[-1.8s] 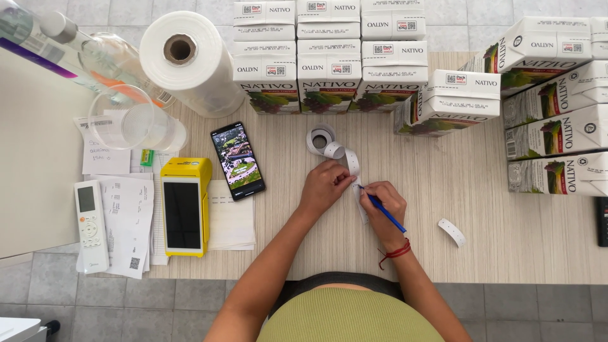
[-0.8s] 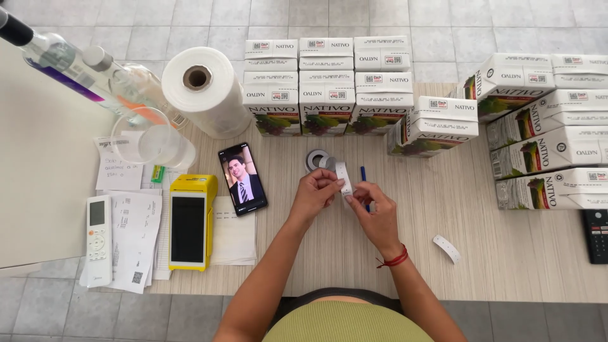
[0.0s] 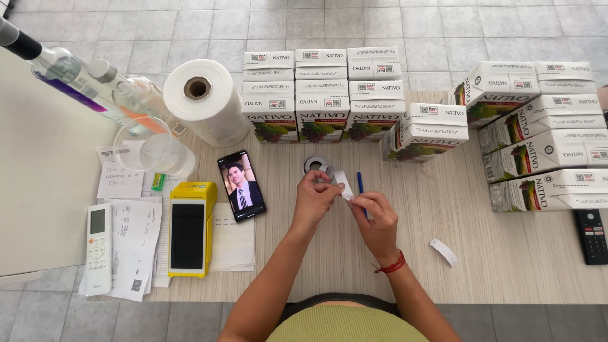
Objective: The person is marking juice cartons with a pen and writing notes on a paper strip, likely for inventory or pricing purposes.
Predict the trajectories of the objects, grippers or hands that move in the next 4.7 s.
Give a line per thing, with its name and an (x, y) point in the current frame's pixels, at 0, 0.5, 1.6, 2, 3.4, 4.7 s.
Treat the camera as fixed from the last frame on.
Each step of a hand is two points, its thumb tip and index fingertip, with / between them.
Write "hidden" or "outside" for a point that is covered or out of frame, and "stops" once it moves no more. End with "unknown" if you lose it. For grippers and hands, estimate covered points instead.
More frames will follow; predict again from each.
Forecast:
Nativo carton: (427, 131) (427, 131) (434, 130) (436, 131) (419, 77) (428, 72)
Nativo carton: (496, 90) (496, 90) (496, 90) (496, 90) (496, 90) (430, 129)
left hand: (343, 186)/(329, 180) (373, 168)/(377, 150) (413, 146)/(427, 120) (413, 143)/(429, 120) (351, 224)/(356, 219) (337, 224)/(342, 219)
right hand: (350, 199)/(350, 200) (424, 159)/(429, 162) (423, 142)/(443, 154) (412, 158)/(452, 144) (398, 109)/(420, 99) (424, 139)/(438, 100)

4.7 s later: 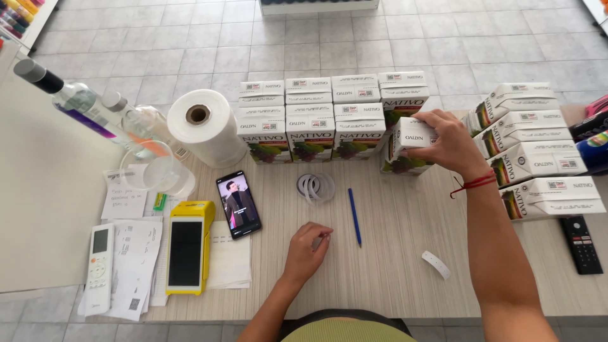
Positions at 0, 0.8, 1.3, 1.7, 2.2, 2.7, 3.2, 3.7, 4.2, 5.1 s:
blue pen: (354, 218) (354, 218) (356, 207) (350, 248) (361, 258) (367, 262) (370, 230) (361, 228) stops
left hand: (328, 236)/(332, 232) (311, 201)/(299, 194) (329, 208)/(309, 197) (340, 222)/(334, 215) (342, 211)/(339, 211) (338, 211)/(333, 211) stops
right hand: (404, 154)/(414, 118) (347, 225)/(364, 226) (361, 218)/(363, 217) (340, 224)/(344, 232) (353, 238)/(357, 249) (360, 247)/(371, 254) (351, 218)/(353, 215) (343, 221)/(346, 225) stops

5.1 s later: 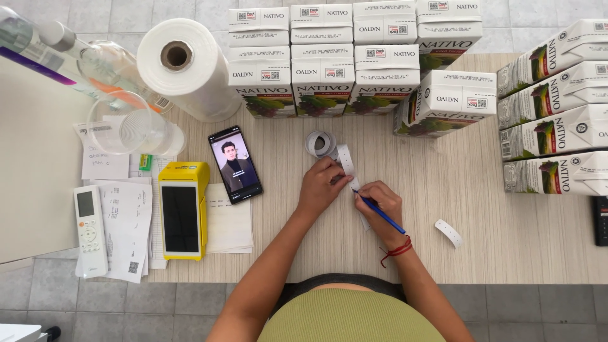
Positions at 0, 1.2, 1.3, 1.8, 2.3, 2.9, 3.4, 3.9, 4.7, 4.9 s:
blue pen: (381, 213) (383, 210) (383, 209) (381, 209) (382, 209) (382, 210) (382, 210) (385, 210) (349, 208) (349, 208)
left hand: (351, 176)/(342, 178) (350, 177)/(342, 178) (350, 177)/(342, 178) (350, 176)/(342, 178) (350, 176)/(342, 178) (350, 176)/(342, 178) (351, 177)/(343, 178) (350, 176)/(343, 178) (344, 162)/(343, 163) (345, 162)/(343, 161)
right hand: (354, 192)/(359, 197) (356, 189)/(360, 193) (356, 188)/(359, 194) (356, 189)/(359, 194) (357, 188)/(359, 194) (358, 188)/(361, 194) (357, 187)/(361, 193) (359, 187)/(362, 194) (351, 183)/(358, 171) (348, 180)/(351, 167)

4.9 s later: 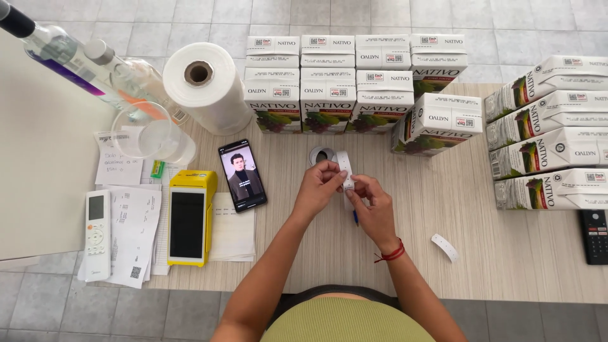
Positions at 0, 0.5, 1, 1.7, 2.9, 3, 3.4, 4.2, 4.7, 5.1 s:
blue pen: (355, 215) (355, 215) (355, 215) (355, 215) (355, 215) (355, 215) (355, 215) (355, 215) (344, 192) (390, 211)
Nativo carton: (439, 123) (439, 123) (439, 123) (445, 124) (444, 123) (444, 123) (435, 105) (436, 100) stops
left hand: (347, 174)/(344, 173) (347, 172)/(343, 172) (344, 169)/(339, 171) (407, 144)/(426, 122) (432, 131)/(441, 118) (432, 132)/(443, 115) (377, 171)/(385, 164) (342, 181)/(349, 176) (337, 189)/(325, 178) (346, 187)/(342, 187)
right hand: (349, 191)/(352, 178) (350, 186)/(353, 179) (353, 188)/(354, 188) (432, 146)/(436, 145) (429, 148)/(466, 129) (426, 145)/(455, 131) (424, 127)/(453, 112) (413, 134)/(448, 123) (341, 206)/(352, 208) (388, 221)/(385, 224)

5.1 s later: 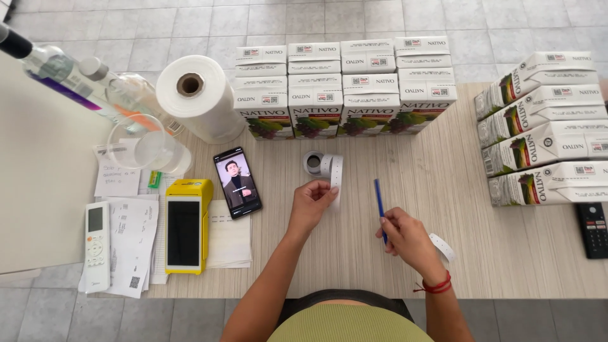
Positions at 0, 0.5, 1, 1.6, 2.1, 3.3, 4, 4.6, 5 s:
blue pen: (381, 209) (379, 240) (382, 250) (387, 215) (381, 209) (381, 211) (381, 212) (388, 210) (386, 209)
left hand: (338, 188)/(335, 188) (364, 199)/(360, 199) (354, 189)/(350, 190) (353, 189)/(345, 190) (353, 188)/(345, 191) (353, 188)/(345, 191) (353, 188)/(345, 190) (348, 182)/(345, 183) (349, 182)/(345, 184)
right hand: (381, 220)/(380, 224) (364, 216)/(367, 228) (371, 231)/(378, 242) (367, 199)/(370, 198) (357, 196)/(360, 200) (357, 197)/(360, 201) (357, 196)/(360, 200) (362, 192)/(364, 198) (361, 191)/(361, 198)

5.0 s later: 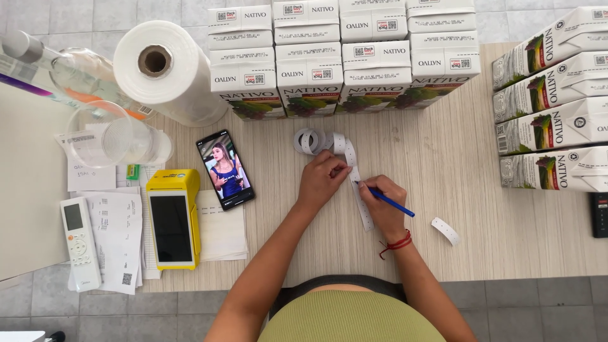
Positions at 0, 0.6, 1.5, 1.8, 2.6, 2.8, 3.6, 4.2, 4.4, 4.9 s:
blue pen: (390, 201) (389, 202) (389, 202) (391, 202) (405, 198) (389, 166) (329, 199) stops
left hand: (348, 167)/(344, 169) (348, 168)/(344, 169) (348, 168)/(344, 168) (349, 168)/(344, 168) (349, 169)/(345, 169) (347, 166)/(343, 166) (323, 152)/(321, 155) stops
right hand: (361, 178)/(362, 185) (362, 179)/(363, 187) (363, 178)/(364, 186) (364, 178)/(365, 187) (379, 177)/(378, 187) (379, 182)/(384, 185) (331, 174)/(330, 161) (333, 172)/(333, 166) (334, 172)/(336, 171) (338, 172)/(340, 177)

